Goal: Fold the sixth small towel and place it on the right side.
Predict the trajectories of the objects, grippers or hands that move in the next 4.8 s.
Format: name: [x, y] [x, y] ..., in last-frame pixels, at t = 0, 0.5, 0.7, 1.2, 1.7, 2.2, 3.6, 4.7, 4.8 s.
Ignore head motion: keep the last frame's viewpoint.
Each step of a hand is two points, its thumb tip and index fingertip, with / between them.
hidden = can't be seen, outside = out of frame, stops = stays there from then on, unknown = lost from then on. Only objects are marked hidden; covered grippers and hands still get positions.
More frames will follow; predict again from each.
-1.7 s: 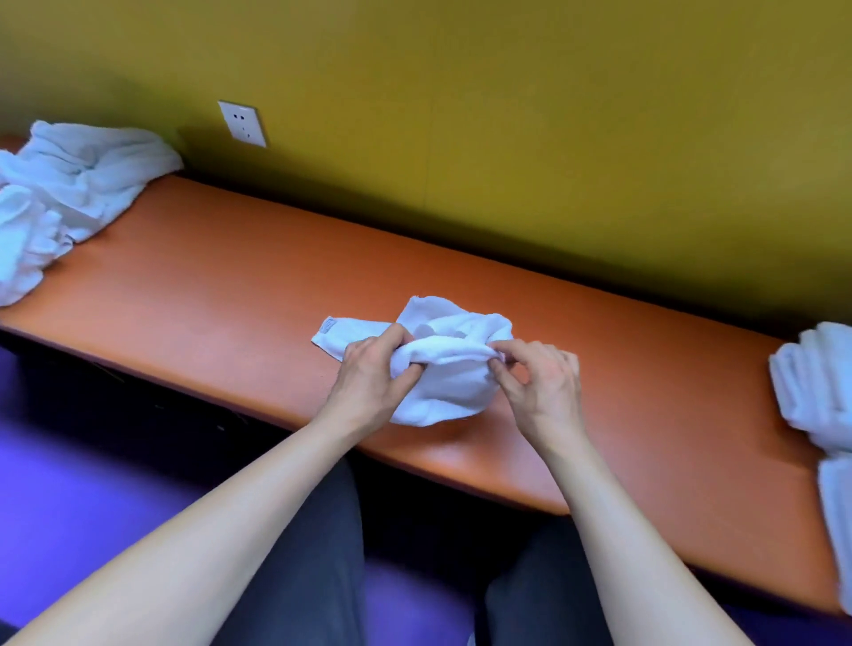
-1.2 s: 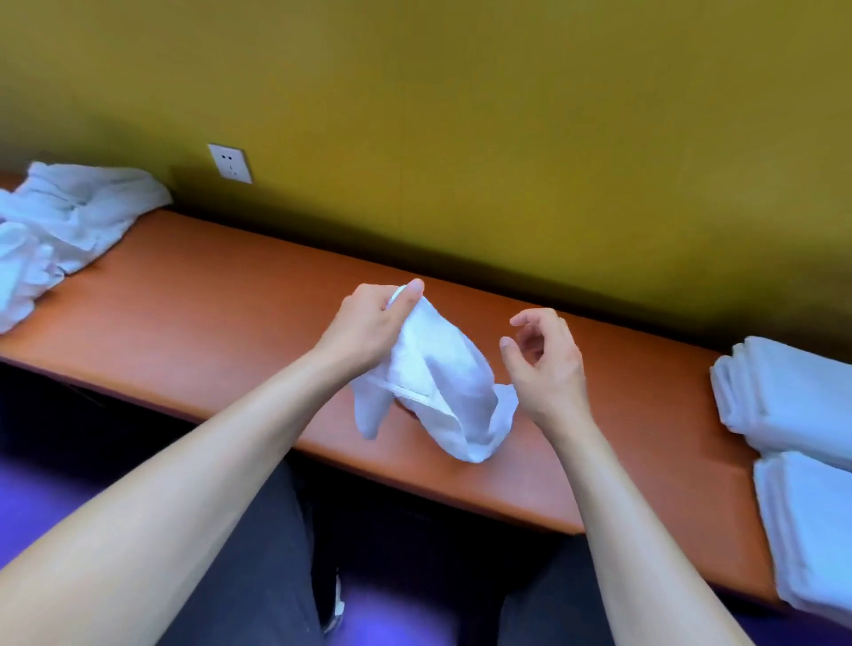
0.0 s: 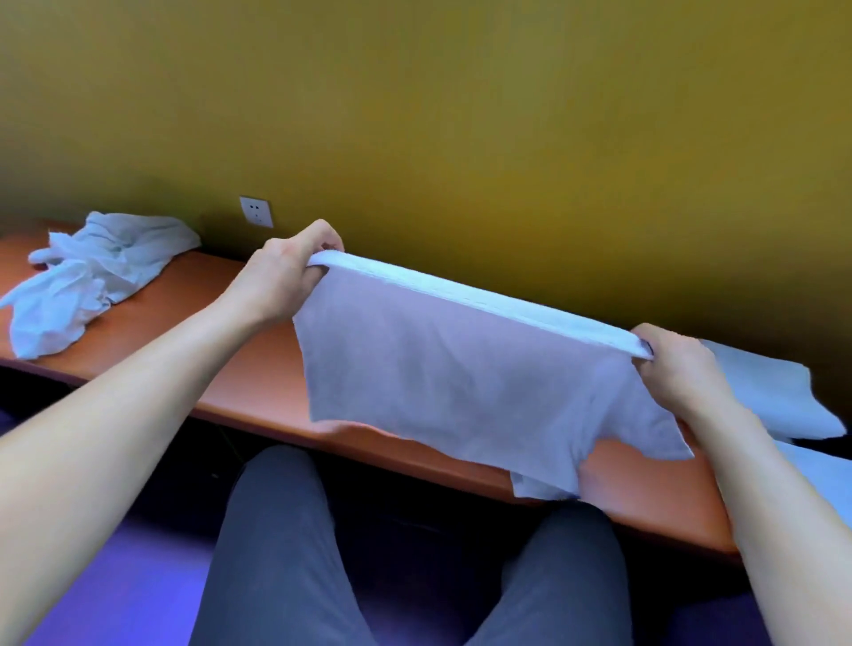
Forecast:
small white towel: [466, 373] [468, 398] [462, 390] [442, 383] [447, 378] [456, 390] [458, 373] [365, 366] [361, 368]
left hand: [316, 263]/[336, 258] [227, 262]/[254, 248] [227, 255]/[245, 240] [305, 272]/[305, 290] [343, 275]/[333, 277] [399, 371]/[388, 349] [555, 423]/[538, 443] [283, 374]/[290, 390] [277, 380]/[280, 398]
right hand: [645, 360]/[630, 355] [727, 377]/[728, 378] [708, 333]/[717, 330] [604, 335]/[609, 326] [595, 323]/[597, 321] [554, 379]/[564, 363] [592, 351]/[599, 359] [379, 258]/[378, 261] [367, 261]/[364, 267]

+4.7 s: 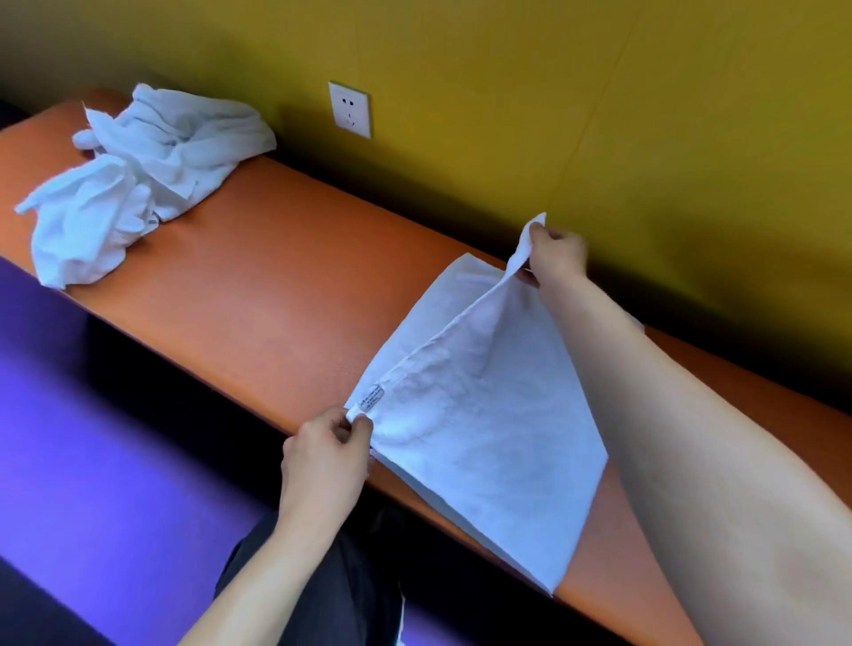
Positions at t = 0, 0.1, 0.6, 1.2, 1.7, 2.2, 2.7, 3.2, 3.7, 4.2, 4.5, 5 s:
small white towel: [486, 420] [476, 417] [488, 405] [524, 451] [541, 497] [547, 447] [537, 424] [542, 441] [586, 473] [594, 492] [636, 572] [626, 531]
left hand: [360, 416]/[366, 443] [349, 417]/[350, 445] [365, 409]/[333, 387] [373, 464]/[359, 452] [375, 534]/[392, 489] [425, 359]/[411, 380] [438, 366]/[427, 343] [517, 456]/[503, 415] [535, 490]/[541, 450] [511, 586]/[528, 553] [527, 564]/[513, 578] [527, 435]/[513, 451]
right hand: [532, 225]/[528, 230] [511, 227]/[503, 236] [561, 445]/[577, 450] [636, 555]/[660, 551] [714, 613]/[706, 580] [683, 411]/[675, 432] [635, 392]/[638, 364] [589, 472]/[593, 433] [602, 560]/[610, 522] [594, 628]/[598, 572] outside [648, 529]/[651, 526]

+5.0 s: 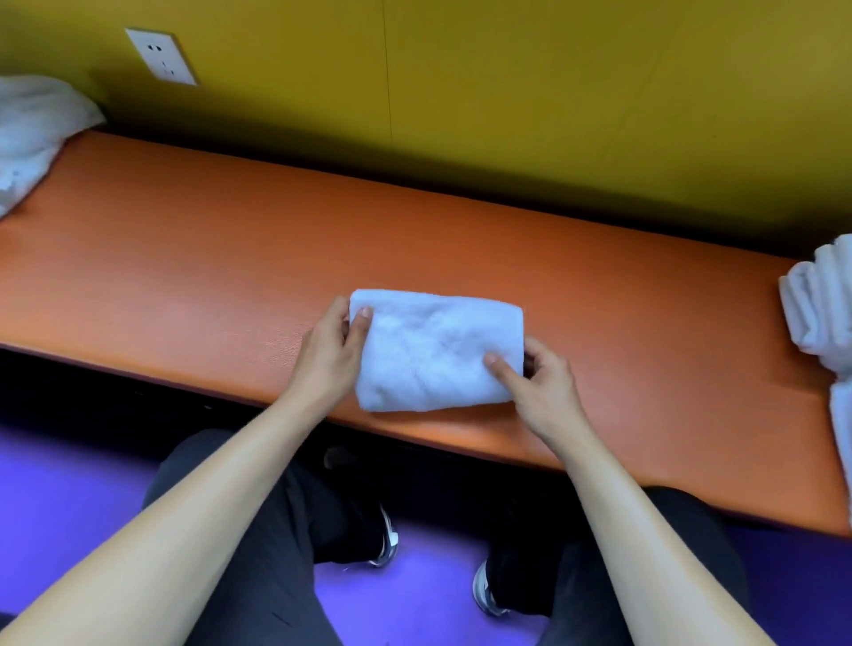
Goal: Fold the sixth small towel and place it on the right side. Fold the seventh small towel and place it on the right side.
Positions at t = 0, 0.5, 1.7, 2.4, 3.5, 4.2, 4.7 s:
small white towel: [435, 350] [441, 342] outside outside outside stops
left hand: [366, 309]/[362, 328] [377, 347]/[360, 344] outside outside [536, 407]/[529, 360] [182, 320]/[172, 290] outside
right hand: [489, 359]/[492, 357] [496, 348]/[508, 356] outside outside [598, 382]/[600, 333] [256, 289]/[242, 249] [103, 258]/[83, 233]

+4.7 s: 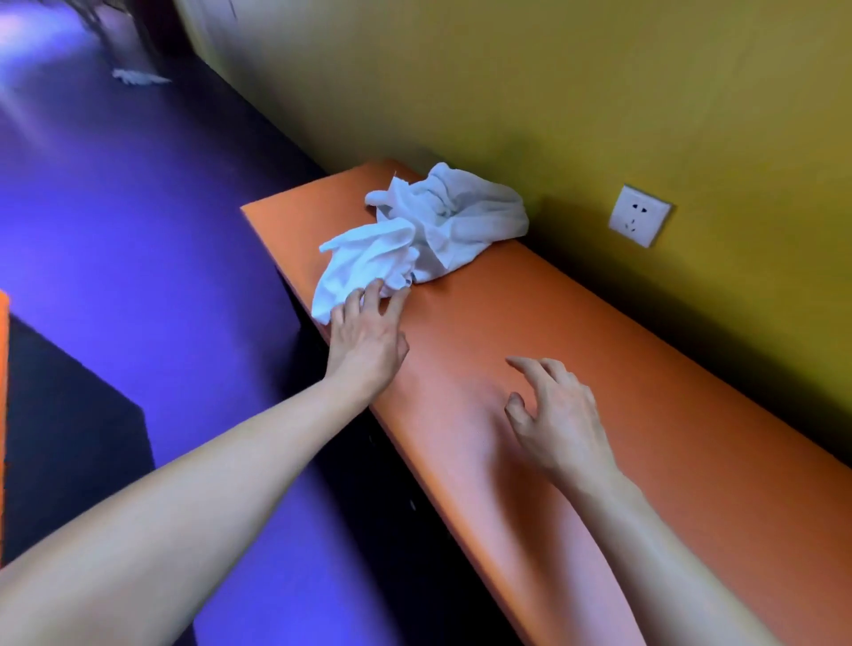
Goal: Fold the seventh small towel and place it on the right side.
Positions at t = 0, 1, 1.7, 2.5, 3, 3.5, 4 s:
small white towel: [362, 264] [515, 421] outside hidden hidden hidden outside
left hand: [390, 341]/[395, 297] [493, 536]/[539, 510] [800, 597]/[808, 588] unknown
right hand: [517, 401]/[512, 362] [580, 512]/[591, 449] outside unknown

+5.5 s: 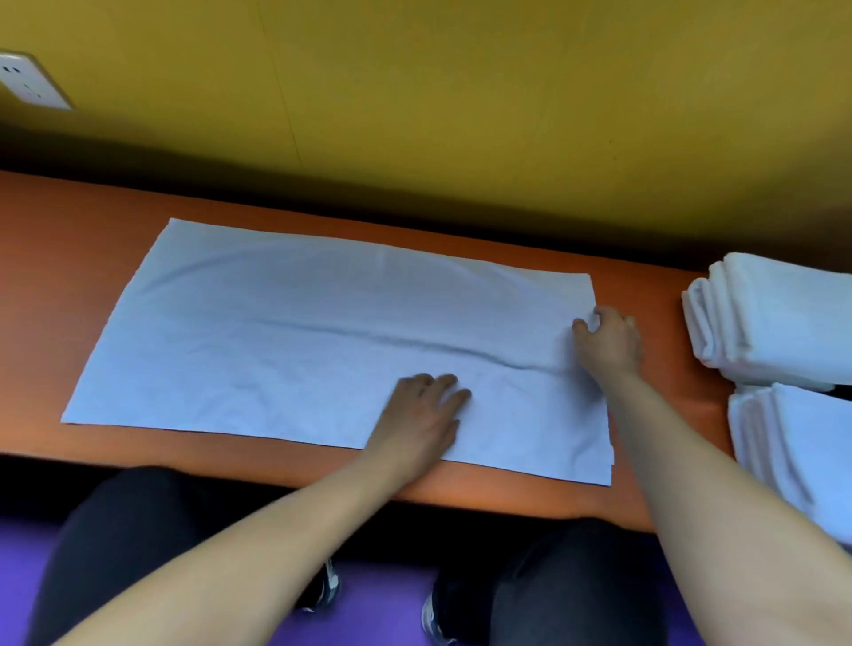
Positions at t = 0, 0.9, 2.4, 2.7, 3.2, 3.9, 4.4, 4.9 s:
small white towel: [366, 346] [340, 349] [245, 342] [234, 340] [263, 388] [283, 400] [302, 364] [301, 368]
left hand: [450, 426]/[456, 398] [529, 401]/[509, 415] [74, 400]/[50, 408] [77, 402]/[58, 398] [76, 444]/[58, 438] [102, 427]/[108, 435] [151, 322]/[152, 333] [293, 414]/[297, 386]
right hand: [579, 322]/[596, 315] [569, 284]/[572, 282] [222, 302]/[224, 288] [321, 398]/[359, 398] [404, 428]/[416, 429] [434, 402]/[435, 405] [414, 307]/[416, 324] [367, 360]/[363, 340]

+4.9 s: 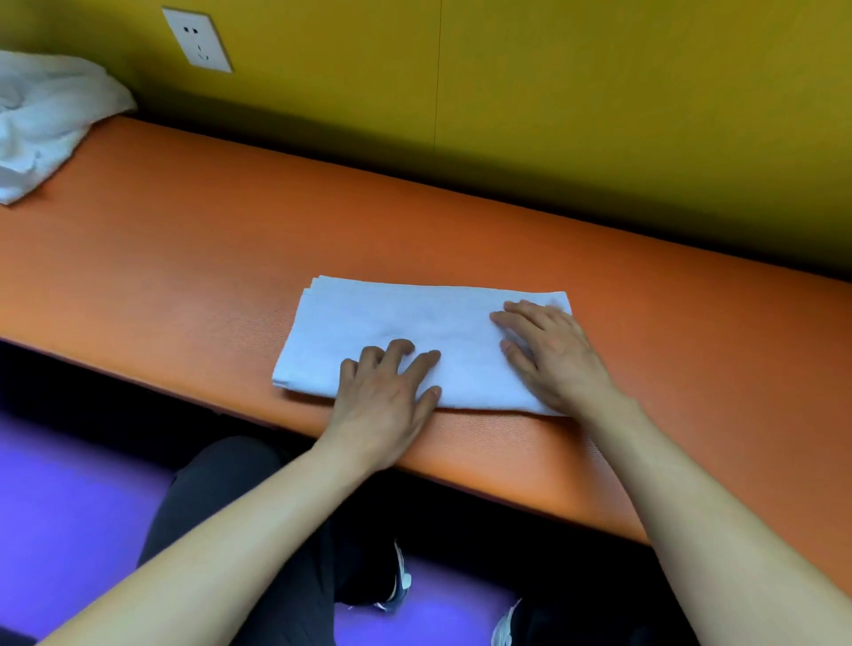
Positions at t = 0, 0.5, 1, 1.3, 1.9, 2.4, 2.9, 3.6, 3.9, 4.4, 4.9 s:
small white towel: [429, 344] [504, 360] [510, 364] [519, 402] [502, 379] [502, 396] [580, 433] outside outside outside outside
left hand: [432, 388]/[427, 362] [475, 388]/[478, 347] [455, 484]/[473, 446] [447, 441]/[458, 445] [444, 342]/[415, 300] [445, 394]/[421, 359] [510, 399]/[494, 354] outside outside outside outside
right hand: [507, 343]/[498, 322] [523, 444]/[545, 416] [507, 518]/[518, 438] [575, 482]/[573, 468] [537, 337]/[551, 333] [544, 391]/[572, 402] [609, 431]/[624, 424] outside outside outside outside

